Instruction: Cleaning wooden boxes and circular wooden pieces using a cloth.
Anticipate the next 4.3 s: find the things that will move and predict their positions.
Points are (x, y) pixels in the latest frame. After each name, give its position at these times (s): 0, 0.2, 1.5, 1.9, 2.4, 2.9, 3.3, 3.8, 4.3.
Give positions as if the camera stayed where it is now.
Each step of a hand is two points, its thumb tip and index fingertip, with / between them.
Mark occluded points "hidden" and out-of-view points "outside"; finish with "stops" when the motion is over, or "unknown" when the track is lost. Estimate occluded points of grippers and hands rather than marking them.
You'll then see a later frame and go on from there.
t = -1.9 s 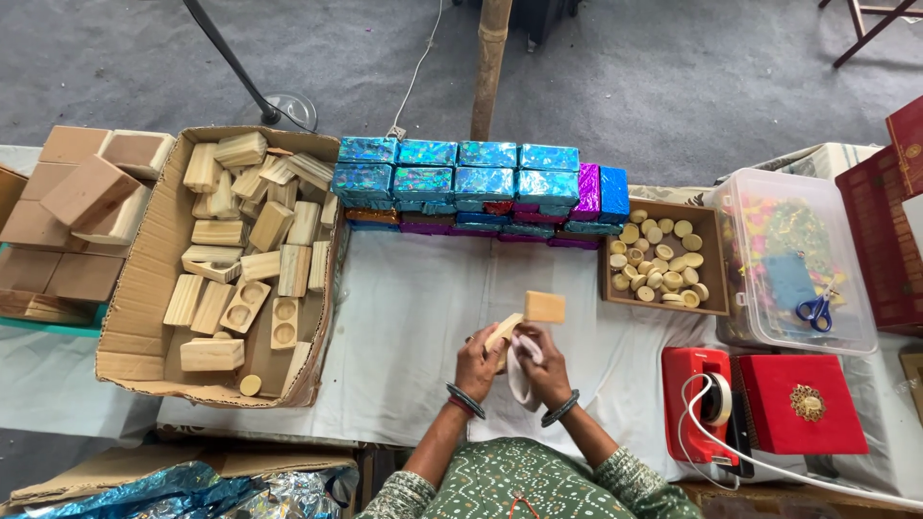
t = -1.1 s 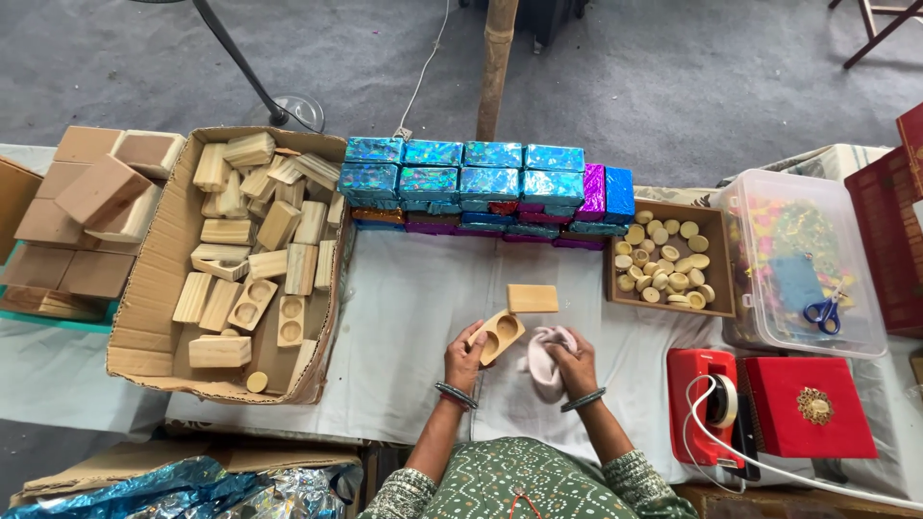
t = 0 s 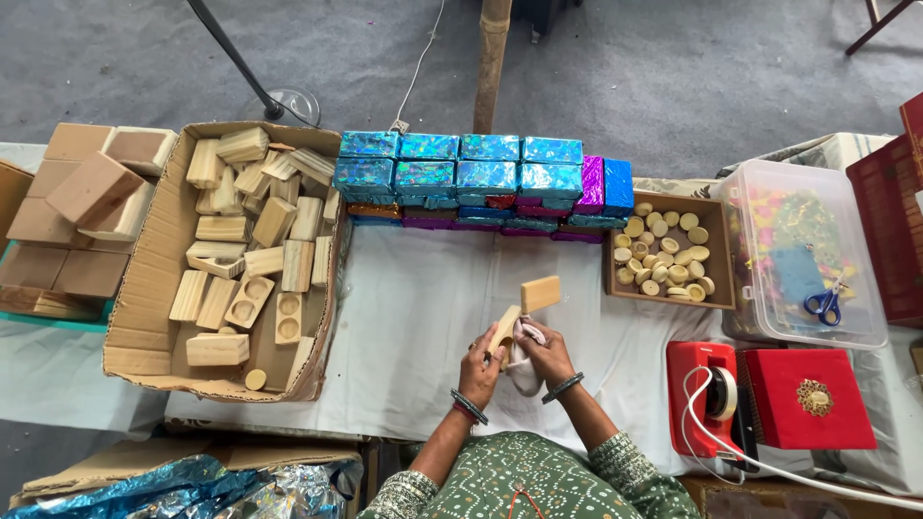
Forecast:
wooden two-well box with swivel lid: (505, 330) (499, 329) (484, 338) (485, 342) (484, 332) (506, 351) (504, 356) (488, 331) (523, 333)
pale pink cloth: (525, 358) (521, 362) (504, 360) (498, 376) (529, 357) (525, 332) (530, 361) (512, 381) (548, 369)
left hand: (502, 347)/(494, 322) (492, 342)/(488, 319) (466, 318)/(484, 312) (476, 324)/(479, 306) (456, 312)/(481, 306) (489, 325)/(511, 327) (493, 327)/(510, 322) (463, 310)/(471, 299) (458, 319)/(483, 312)
right hand: (518, 334)/(518, 321) (516, 353)/(506, 328) (507, 360)/(503, 345) (500, 371)/(490, 355) (536, 332)/(530, 327) (519, 320)/(512, 312) (516, 311)/(503, 318) (493, 374)/(508, 330) (543, 362)/(542, 321)

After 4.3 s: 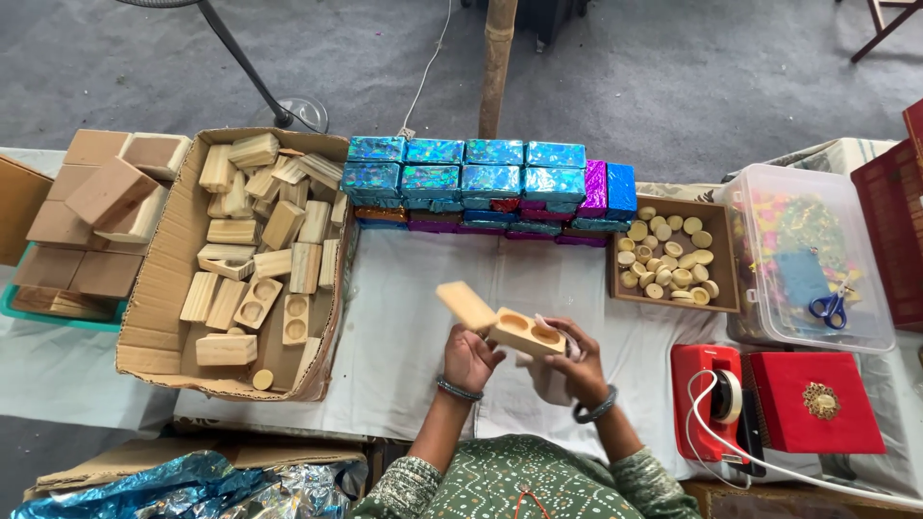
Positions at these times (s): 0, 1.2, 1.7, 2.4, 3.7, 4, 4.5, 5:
wooden two-well box with swivel lid: (525, 333) (492, 316) (504, 325) (520, 338) (502, 364) (499, 351) (492, 332) (502, 322)
pale pink cloth: (549, 368) (562, 340) (564, 328) (550, 325) (535, 332) (528, 330) (519, 364) (542, 345)
left hand: (462, 320)/(486, 313) (483, 335)/(477, 312) (490, 340)/(491, 320) (487, 343)/(505, 330) (499, 340)/(516, 340) (487, 330)/(501, 327) (476, 319)/(464, 304) (483, 324)/(471, 303)
right hand: (545, 360)/(543, 321) (562, 337)/(575, 313) (551, 328)/(558, 315) (561, 313)/(544, 300) (529, 337)/(516, 328) (512, 344)/(512, 323) (498, 376)/(506, 347) (524, 351)/(544, 320)

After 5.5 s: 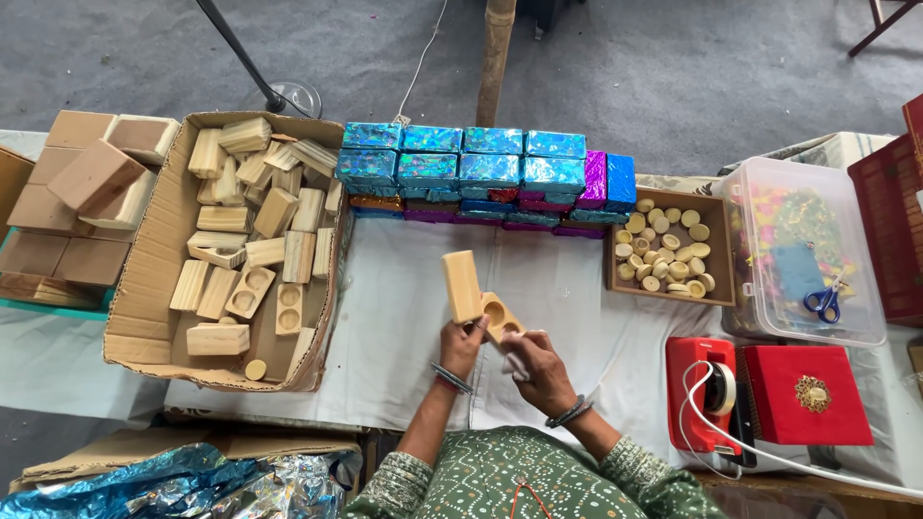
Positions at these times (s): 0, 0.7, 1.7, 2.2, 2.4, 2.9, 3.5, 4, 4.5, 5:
wooden two-well box with swivel lid: (499, 321) (495, 334) (495, 347) (489, 348) (492, 347) (498, 349) (495, 344) (507, 368) stops
pale pink cloth: (516, 362) (528, 350) (504, 364) (538, 326) (516, 346) (512, 328) (525, 365) (523, 286) (496, 323) (555, 317)
left hand: (487, 316)/(483, 299) (484, 323)/(484, 313) (498, 322)/(499, 326) (471, 309)/(490, 313) (470, 309)/(492, 307) (479, 315)/(496, 310) (486, 316)/(491, 308) (507, 347)/(511, 337) (499, 353)/(496, 336) (501, 343)/(501, 332)
right hand: (519, 365)/(512, 331) (521, 360)/(511, 337) (507, 375)/(495, 344) (542, 332)/(538, 306) (510, 353)/(512, 324) (505, 345)/(513, 311) (519, 380)/(516, 358) (512, 323)/(515, 290) (500, 354)/(488, 333) (552, 312)/(548, 299)

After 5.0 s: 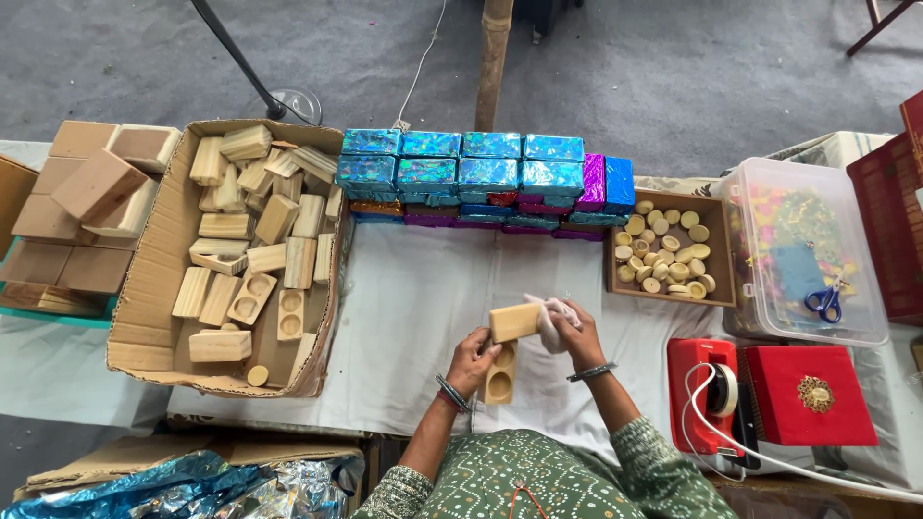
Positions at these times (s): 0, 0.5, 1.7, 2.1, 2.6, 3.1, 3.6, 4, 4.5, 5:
wooden two-well box with swivel lid: (500, 369) (525, 378) (502, 383) (508, 379) (511, 378) (504, 368) (504, 370) (504, 364) (489, 337) (527, 342)
pale pink cloth: (554, 320) (557, 321) (563, 326) (561, 312) (518, 328) (561, 357) (556, 300) (529, 332) (512, 344) (562, 324)
left hand: (500, 347)/(500, 336) (504, 331)/(517, 344) (519, 346)/(521, 339) (515, 366)/(512, 341) (511, 368)/(514, 328) (506, 350)/(492, 318) (504, 343)/(512, 341) (499, 334)/(504, 325) (474, 317)/(480, 312) (424, 320)/(444, 314)
right hand: (550, 315)/(546, 302) (554, 308)/(551, 299) (552, 324)/(552, 309) (558, 320)/(569, 308) (513, 345)/(516, 319) (564, 335)/(559, 333) (557, 284)/(554, 280) (521, 334)/(513, 323) (504, 361)/(508, 339) (557, 336)/(553, 330)

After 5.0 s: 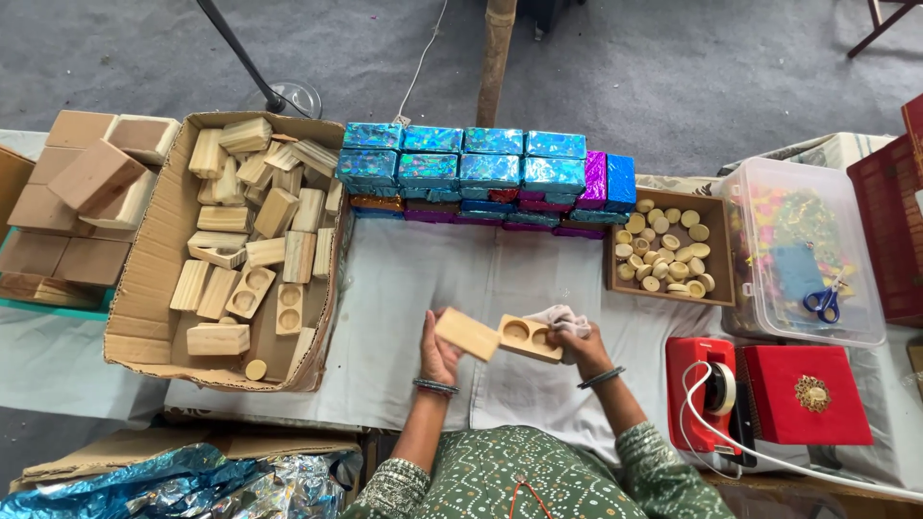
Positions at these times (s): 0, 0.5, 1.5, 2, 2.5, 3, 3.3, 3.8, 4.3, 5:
wooden two-well box with swivel lid: (528, 339) (511, 325) (509, 349) (502, 336) (470, 311) (471, 328) (476, 328) (476, 335) stops
pale pink cloth: (562, 321) (552, 297) (532, 321) (529, 329) (478, 328) (472, 327) (477, 342) (507, 309) (495, 333) (496, 332)
left hand: (426, 315)/(445, 309) (502, 345)/(485, 311) (501, 333)/(501, 315) (482, 318)/(480, 311) (466, 309)/(477, 303) (457, 300)/(490, 307) (466, 312)/(484, 296) (457, 305)/(489, 308) (469, 314)/(495, 316) (483, 311)/(500, 322)
right hand: (557, 333)/(554, 327) (543, 305)/(549, 296) (511, 339)/(528, 318) (528, 348)/(525, 327) (470, 345)/(482, 339) (485, 350)/(473, 323) (488, 356)/(480, 329) (508, 331)/(517, 311) (489, 348)/(491, 332) (490, 352)/(495, 332)

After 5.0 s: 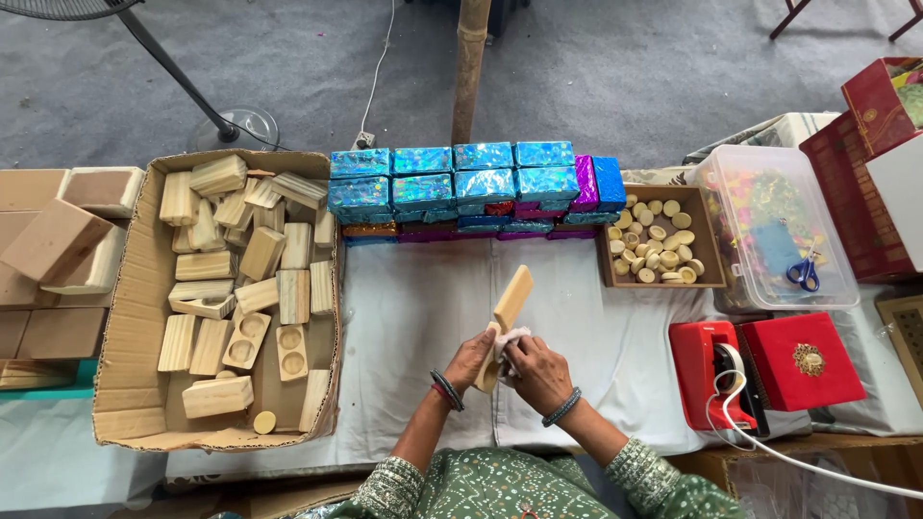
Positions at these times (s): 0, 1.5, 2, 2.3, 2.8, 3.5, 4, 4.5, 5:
wooden two-well box with swivel lid: (489, 358) (489, 332) (485, 337) (491, 341) (477, 337) (498, 360) (498, 346) (523, 360) (511, 324)
pale pink cloth: (509, 350) (492, 394) (518, 364) (517, 358) (504, 397) (524, 349) (520, 366) (556, 379) (531, 335)
left hand: (491, 330)/(507, 337) (503, 332)/(494, 302) (467, 318)/(484, 314) (475, 321)/(498, 322) (461, 317)/(474, 313) (490, 335)/(496, 338) (482, 324)/(493, 320) (483, 327)/(509, 330) (486, 328)/(507, 328)
right hand: (506, 371)/(508, 350) (491, 371)/(488, 356) (523, 349)/(522, 336) (511, 334)/(511, 326) (501, 383)/(501, 357) (511, 339)/(514, 328) (484, 376)/(513, 331) (547, 347)/(538, 341) (508, 359)/(520, 326)

